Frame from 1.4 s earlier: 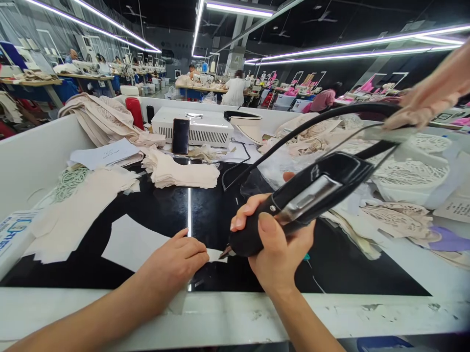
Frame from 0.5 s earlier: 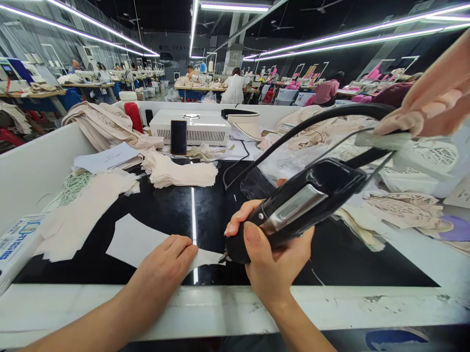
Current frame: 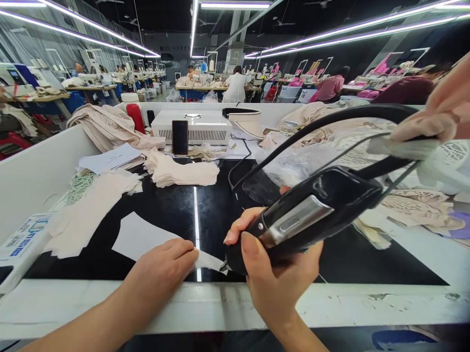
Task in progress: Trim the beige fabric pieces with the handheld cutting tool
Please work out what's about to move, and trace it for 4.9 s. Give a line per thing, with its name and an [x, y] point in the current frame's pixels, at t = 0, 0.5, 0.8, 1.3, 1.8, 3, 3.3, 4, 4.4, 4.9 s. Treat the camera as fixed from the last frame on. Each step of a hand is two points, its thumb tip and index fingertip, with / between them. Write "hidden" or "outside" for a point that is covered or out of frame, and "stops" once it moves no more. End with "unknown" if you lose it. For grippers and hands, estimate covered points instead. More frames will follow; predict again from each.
black handheld cutting tool: [301, 217] [301, 220] [288, 198] [261, 195] [256, 190] [243, 186] [239, 185] [286, 198] [275, 202] [280, 202]
pale beige fabric piece: [156, 244] [161, 246] [162, 246] [162, 245] [162, 245] [162, 245] [161, 244] [178, 249] [181, 251] [170, 252]
left hand: [190, 258]/[197, 263] [209, 308]/[209, 260] [212, 313]/[210, 261] [210, 314]/[210, 263] [213, 312]/[211, 262] [216, 304]/[210, 261] [208, 292]/[211, 260] [183, 256]/[185, 256] [178, 256]/[178, 258] [202, 268]/[212, 271]
right hand: [234, 226]/[281, 207] [243, 227]/[276, 213] [238, 209]/[267, 194] [217, 206]/[245, 194] [213, 201]/[240, 189] [207, 196]/[228, 188] [204, 193]/[226, 184] [241, 207]/[262, 193] [229, 211]/[257, 199] [230, 214]/[259, 199]

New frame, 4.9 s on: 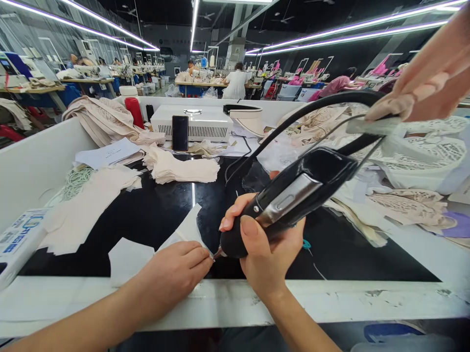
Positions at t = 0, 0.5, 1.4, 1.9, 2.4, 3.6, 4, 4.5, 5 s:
black handheld cutting tool: [286, 199] [295, 200] [292, 185] [277, 185] [264, 190] [284, 200] [283, 192] [261, 189] [249, 184]
pale beige fabric piece: [170, 248] [167, 249] [164, 250] [164, 248] [165, 260] [177, 278] [179, 280] [179, 277] [179, 276]
left hand: [202, 265]/[212, 268] [198, 262]/[210, 260] [195, 262]/[209, 259] [196, 265]/[210, 259] [202, 288]/[214, 270] [189, 279]/[202, 260] [191, 282]/[202, 260] [192, 279]/[201, 259] [193, 277]/[203, 259]
right hand: [234, 211]/[264, 196] [243, 212]/[267, 195] [234, 196]/[256, 174] [225, 192]/[249, 182] [217, 199]/[244, 184] [230, 210]/[252, 194] [230, 200]/[253, 190] [211, 198]/[237, 187] [206, 191]/[229, 184]

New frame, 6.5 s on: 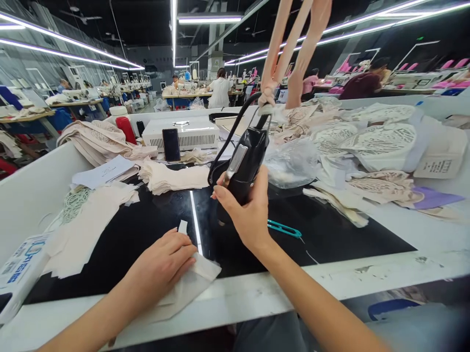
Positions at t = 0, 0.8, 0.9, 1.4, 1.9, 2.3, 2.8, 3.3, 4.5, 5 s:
pale beige fabric piece: [184, 284] [190, 265] [189, 269] [185, 282] [171, 298] [177, 284] [186, 291] [189, 288] [187, 290] [187, 292]
teal thread snips: [281, 228] [264, 219] [265, 218] [266, 214] [266, 212] [283, 215] [295, 243] [228, 260] [218, 269] [218, 271]
left hand: [192, 257]/[198, 255] [194, 244]/[193, 247] [197, 246]/[192, 247] [210, 262]/[201, 273] [201, 271]/[201, 266] [200, 264]/[201, 267] [213, 260]/[212, 270] [218, 263]/[223, 279] [218, 270]/[211, 296] [221, 272]/[214, 298]
right hand: [210, 184]/[235, 158] [267, 222]/[259, 217] [267, 220]/[261, 218] [267, 214]/[261, 213] [261, 217]/[259, 208] [269, 214]/[269, 207] [290, 227]/[265, 222] [231, 258]/[212, 253] [222, 269]/[219, 287] [220, 270]/[211, 280]

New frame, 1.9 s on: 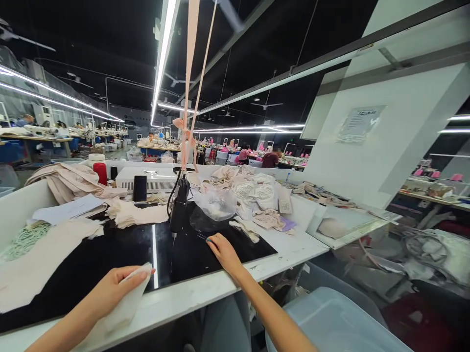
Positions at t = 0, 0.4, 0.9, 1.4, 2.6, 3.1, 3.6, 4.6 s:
pale beige fabric piece: [125, 305] [132, 291] [139, 297] [141, 293] [139, 296] stops
teal thread snips: [206, 239] [215, 239] [217, 253] [172, 264] [165, 270] [165, 271] [165, 270] [164, 267]
left hand: [153, 272]/[153, 282] [152, 267]/[152, 282] [162, 264]/[161, 284] [165, 267]/[169, 287] [165, 276]/[157, 301] [167, 276]/[160, 303] [166, 274]/[158, 303] [163, 277]/[146, 303]
right hand: [204, 244]/[204, 238] [208, 240]/[209, 235] [214, 242]/[204, 245] [174, 264]/[163, 270] [168, 273]/[165, 295] [167, 276]/[160, 291] [166, 274]/[163, 295] [164, 272]/[158, 292]

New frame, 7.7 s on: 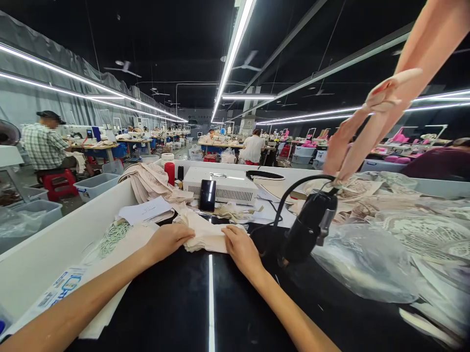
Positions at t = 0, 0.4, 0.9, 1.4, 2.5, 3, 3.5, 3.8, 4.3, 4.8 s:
black handheld cutting tool: [308, 228] [308, 228] [308, 228] [308, 228] [308, 228] [308, 228] [308, 228] [308, 228] [308, 228] [352, 252]
pale beige fabric piece: hidden hidden hidden [132, 265] [170, 280] [190, 331] [206, 328] [210, 287] [188, 323] [188, 339]
left hand: [191, 237]/[197, 237] [198, 218]/[201, 221] [202, 233]/[202, 222] [176, 217]/[174, 211] [177, 243]/[172, 253] [210, 288]/[196, 299] [208, 308]/[204, 314] [175, 293]/[166, 306] [217, 323]/[218, 329] unknown
right hand: [224, 236]/[220, 231] [227, 240]/[213, 227] [217, 240]/[215, 233] [215, 252]/[207, 240] [204, 284]/[191, 284] [210, 341]/outside [219, 291]/[225, 312] [221, 293]/[219, 289] outside [307, 283]/[308, 246]

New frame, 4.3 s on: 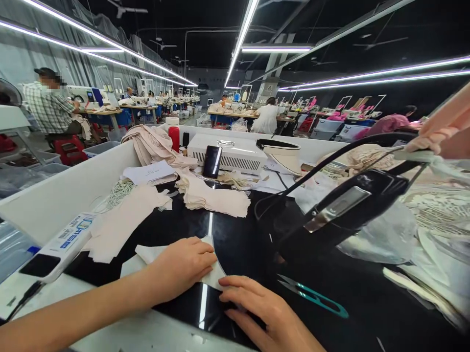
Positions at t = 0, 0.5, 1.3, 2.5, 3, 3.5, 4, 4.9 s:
black handheld cutting tool: [339, 215] [358, 217] [299, 205] [302, 210] [311, 208] [306, 209] [295, 209] [307, 204]
pale beige fabric piece: [187, 262] [187, 272] [187, 290] [181, 290] [181, 290] [181, 291] [181, 291] [178, 279]
right hand: [230, 304]/[218, 301] [306, 236]/[314, 208] [263, 207]/[272, 199] [264, 212]/[269, 202] [268, 209]/[274, 201] [263, 211]/[271, 203] [258, 210]/[266, 203] [268, 211]/[274, 205]

